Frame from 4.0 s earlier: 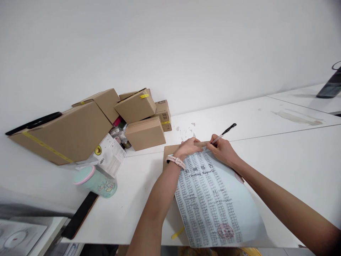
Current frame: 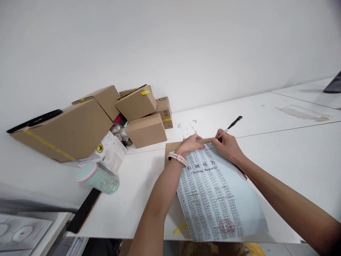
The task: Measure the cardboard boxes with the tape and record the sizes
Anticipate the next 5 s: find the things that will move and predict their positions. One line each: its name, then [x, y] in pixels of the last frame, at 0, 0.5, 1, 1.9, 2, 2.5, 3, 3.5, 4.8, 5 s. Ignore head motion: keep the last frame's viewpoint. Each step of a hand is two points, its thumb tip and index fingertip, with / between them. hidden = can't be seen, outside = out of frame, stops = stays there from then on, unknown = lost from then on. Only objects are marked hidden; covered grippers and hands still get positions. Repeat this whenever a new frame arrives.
light blue printed report sheet: [217, 192] [216, 191] [286, 188] [278, 191] stops
black and clear pen: [229, 128] [281, 216] outside [271, 196] [274, 204] stops
yellow tape measure: hidden hidden [214, 223] [206, 219] [213, 226] [229, 246] [142, 170] [149, 159] [149, 157] [149, 161]
left hand: [204, 144]/[201, 141] [204, 142]/[201, 140] [173, 176]/[173, 167] [208, 227]/[200, 202] [216, 237]/[207, 206] outside/[220, 214] [141, 160]/[137, 154] [148, 151]/[148, 149] [150, 148]/[152, 148] [151, 153]/[152, 152]
right hand: [213, 138]/[218, 141] [247, 189]/[257, 198] [329, 197]/[321, 200] [278, 188]/[265, 177] [270, 195]/[260, 188] [237, 227]/[240, 236] [254, 146]/[252, 157] [227, 145]/[231, 157] [223, 148]/[223, 158] [222, 148]/[231, 159]

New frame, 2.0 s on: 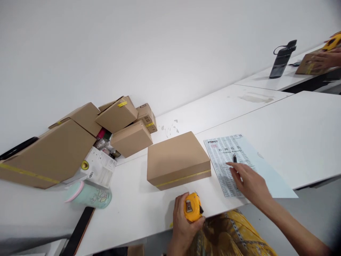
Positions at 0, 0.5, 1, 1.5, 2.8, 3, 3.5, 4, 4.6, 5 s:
yellow tape measure: [192, 207] [199, 217] [121, 174] [131, 164] [131, 162] [130, 166] [181, 214] [182, 198] [179, 212] [145, 205]
left hand: [198, 217]/[189, 193] [210, 239]/[195, 196] [124, 167]/[121, 163] [132, 158]/[132, 156] [134, 154]/[136, 154] [132, 159]/[134, 158] [179, 211]/[184, 198] [176, 188]/[187, 188] [179, 209]/[180, 192] [146, 200]/[144, 190]
right hand: [231, 170]/[226, 166] [204, 201]/[209, 208] [209, 134]/[213, 143] [195, 137]/[201, 147] [192, 140]/[196, 149] [192, 141]/[201, 148] [174, 125]/[181, 133] [173, 136]/[173, 140] [183, 128]/[179, 129] [211, 163]/[203, 154]

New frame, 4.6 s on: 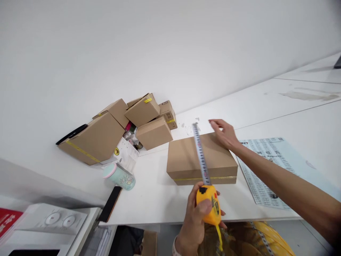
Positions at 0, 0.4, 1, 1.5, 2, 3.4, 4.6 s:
black and clear pen: [273, 194] [273, 194] [273, 194] [273, 194] [273, 194] [273, 194] [280, 171]
yellow tape measure: [208, 204] [172, 192] [179, 192] [227, 212] [236, 218] [238, 242] [226, 201]
cardboard box with yellow tape: [201, 159] [201, 159] [205, 155] [206, 154] [204, 154] [204, 161] [204, 161]
left hand: [208, 202]/[206, 187] [171, 188]/[167, 179] [183, 193]/[176, 173] [232, 213]/[224, 194] [247, 227]/[231, 200] outside/[227, 218] [263, 207]/[243, 185]
right hand: [211, 125]/[205, 126] [243, 164]/[233, 154] [219, 127]/[221, 133] [221, 131]/[204, 126] [218, 132]/[202, 131] [275, 151]/[259, 143] [274, 178]/[274, 169]

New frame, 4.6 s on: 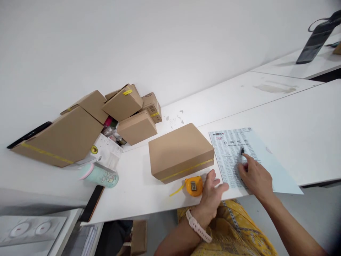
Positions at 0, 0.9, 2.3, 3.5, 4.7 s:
light blue printed report sheet: [248, 160] [188, 157] [188, 171] stops
black and clear pen: [244, 158] [298, 153] [178, 116] [173, 116] [173, 115]
left hand: [229, 189]/[216, 172] [177, 172]/[176, 165] [177, 131]/[177, 131] [176, 125]/[176, 124] [178, 131]/[178, 130]
right hand: [241, 163]/[242, 155] [264, 163]/[272, 144] [178, 127]/[180, 127] stops

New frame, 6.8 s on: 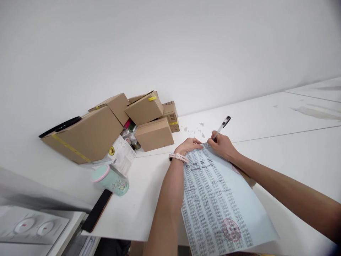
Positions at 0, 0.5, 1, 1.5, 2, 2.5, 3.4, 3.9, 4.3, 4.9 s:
light blue printed report sheet: [218, 198] [218, 199] [218, 198] [219, 199] [262, 205] [306, 210] stops
black and clear pen: [221, 128] [220, 128] [236, 131] [299, 234] [340, 236] outside [333, 245] stops
yellow tape measure: hidden hidden hidden hidden [241, 237] [229, 223] [243, 246] [150, 185] [156, 179] [156, 177]
left hand: [205, 145]/[203, 145] [204, 145]/[203, 144] [205, 145]/[203, 145] [204, 145]/[202, 144] [185, 196]/[187, 189] [231, 239]/[222, 209] outside/[226, 215] [151, 178]/[146, 174] [158, 174]/[155, 172] [160, 175]/[157, 175]
right hand: [209, 141]/[213, 142] [209, 141]/[213, 142] [215, 132]/[215, 134] [250, 196]/[259, 203] unknown

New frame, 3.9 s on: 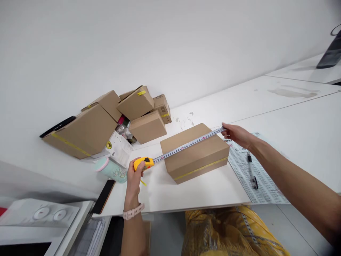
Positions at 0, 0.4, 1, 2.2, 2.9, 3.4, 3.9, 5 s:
yellow tape measure: [143, 164] [149, 160] [149, 159] [222, 193] [170, 197] [158, 177] [162, 183] [228, 225]
cardboard box with yellow tape: [194, 153] [194, 153] [194, 153] [194, 153] [194, 153] [185, 150] [203, 152] [202, 153]
left hand: [144, 160]/[141, 159] [150, 157]/[148, 157] [151, 157]/[150, 158] [227, 183]/[219, 181] [175, 192]/[164, 182] [160, 174]/[156, 169] [167, 187]/[161, 168] unknown
right hand: [220, 122]/[226, 131] [207, 130]/[212, 138] [205, 132]/[211, 139] [184, 130]/[189, 132] [227, 144]/[219, 138] [218, 158]/[213, 144] [217, 129]/[214, 128] [212, 131]/[196, 129]

